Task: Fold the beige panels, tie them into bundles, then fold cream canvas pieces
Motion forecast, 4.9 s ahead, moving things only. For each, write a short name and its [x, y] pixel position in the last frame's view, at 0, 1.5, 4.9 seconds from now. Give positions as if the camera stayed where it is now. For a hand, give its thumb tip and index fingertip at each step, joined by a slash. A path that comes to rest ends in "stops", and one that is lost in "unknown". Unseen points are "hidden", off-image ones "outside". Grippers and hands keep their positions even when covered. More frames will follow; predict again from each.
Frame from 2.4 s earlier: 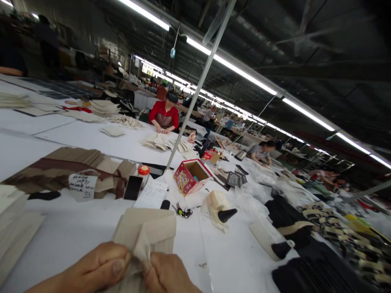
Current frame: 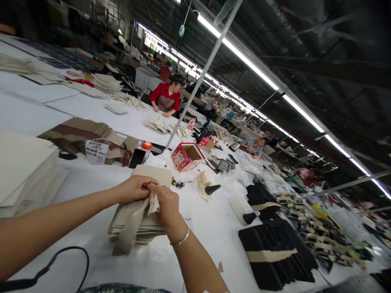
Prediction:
bundle of beige panels tied with a fabric strip: [142, 208] [144, 215] [129, 197]
left hand: [153, 194]/[159, 186] [158, 195]/[153, 199] unknown
right hand: [151, 195]/[149, 191] [159, 198]/[156, 201] [188, 182]/[188, 181]

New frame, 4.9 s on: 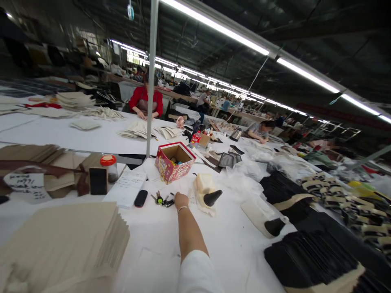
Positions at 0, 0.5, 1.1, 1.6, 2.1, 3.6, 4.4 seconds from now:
black pen: [173, 195] [161, 283] outside outside outside outside outside
right hand: [177, 197]/[178, 195] [160, 285]/[158, 272] outside outside outside outside outside

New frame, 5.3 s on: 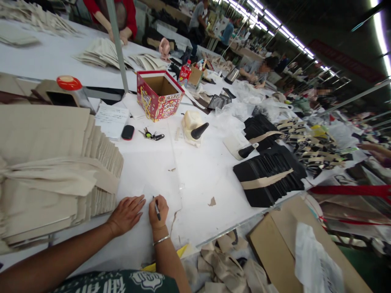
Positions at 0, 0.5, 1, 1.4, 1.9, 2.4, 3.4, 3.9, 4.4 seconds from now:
black pen: [156, 208] [159, 209] [160, 209] [161, 209] [166, 210] [157, 213] [169, 207] [163, 211] [159, 213]
left hand: [142, 211]/[146, 202] [142, 211]/[146, 202] [142, 211]/[146, 202] [142, 211]/[146, 202] [141, 210]/[146, 202] [142, 211]/[147, 202] [143, 202]/[145, 188] [144, 204]/[149, 187] [144, 204]/[150, 188]
right hand: [157, 201]/[153, 204] [159, 202]/[155, 205] [161, 201]/[157, 204] [161, 201]/[157, 203] [164, 201]/[161, 203] [157, 205]/[154, 206] [167, 199]/[167, 195] [161, 204]/[158, 202] [159, 207]/[155, 208]

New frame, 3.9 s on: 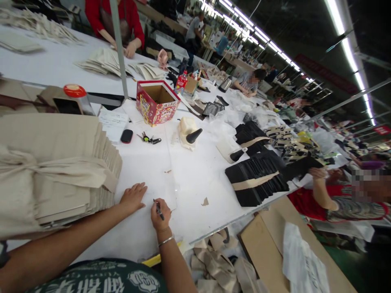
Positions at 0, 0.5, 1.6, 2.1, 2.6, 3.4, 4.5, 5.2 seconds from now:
black pen: [159, 210] [158, 212] [161, 212] [161, 213] [164, 214] [182, 186] hidden hidden
white paper slip: [150, 195] [150, 195] [150, 195] [150, 195] [150, 195] [151, 207] [44, 132] [30, 139]
left hand: [141, 204]/[146, 188] [142, 204]/[147, 189] [142, 204]/[148, 189] [141, 204]/[148, 189] [142, 204]/[147, 188] [137, 213]/[147, 193] outside/[18, 179] outside/[12, 184]
right hand: [158, 204]/[155, 202] [155, 206]/[152, 207] [158, 206]/[155, 207] [159, 206]/[156, 207] [162, 207]/[158, 208] [174, 193]/[178, 183] [41, 116]/[52, 118] [12, 132]/[27, 132]

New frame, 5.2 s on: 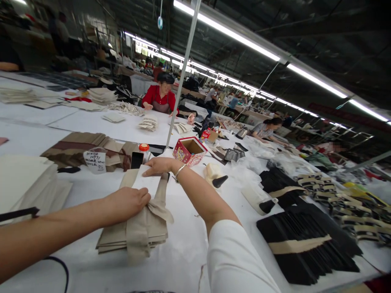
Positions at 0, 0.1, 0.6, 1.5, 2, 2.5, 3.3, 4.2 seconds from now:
white paper slip: [147, 181] [146, 181] [148, 183] [146, 185] [144, 187] [148, 185] stops
left hand: [137, 200]/[140, 206] [137, 199]/[140, 205] [142, 199]/[143, 205] [120, 205]/[128, 209] [118, 205]/[124, 207] [121, 204]/[126, 208] [121, 202]/[132, 203] [128, 205]/[130, 205]
right hand: [143, 177]/[145, 177] [143, 176]/[145, 176] [143, 180]/[144, 178] [142, 183]/[142, 179] [138, 186]/[139, 183] [142, 183]/[143, 181] [148, 185]/[148, 183] [154, 179]/[153, 177]

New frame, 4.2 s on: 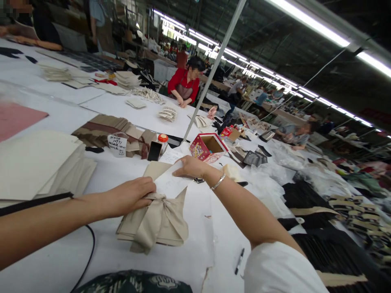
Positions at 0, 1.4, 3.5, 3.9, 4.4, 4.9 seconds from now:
bundle of beige panels tied with a fabric strip: [156, 208] [156, 208] [156, 208] [159, 205] [156, 215] [154, 216]
black pen: [239, 261] hidden [240, 258] [238, 229] [206, 220] [179, 200]
left hand: [147, 200]/[149, 199] [151, 198]/[153, 205] [165, 199]/[169, 185] [140, 212]/[142, 204] [147, 221]/[140, 224] [137, 225]/[143, 211]
right hand: [174, 176]/[173, 173] [168, 180]/[165, 176] [244, 250]/[246, 249] [238, 225]/[233, 221] [189, 212]/[186, 215] [156, 206]/[158, 207]

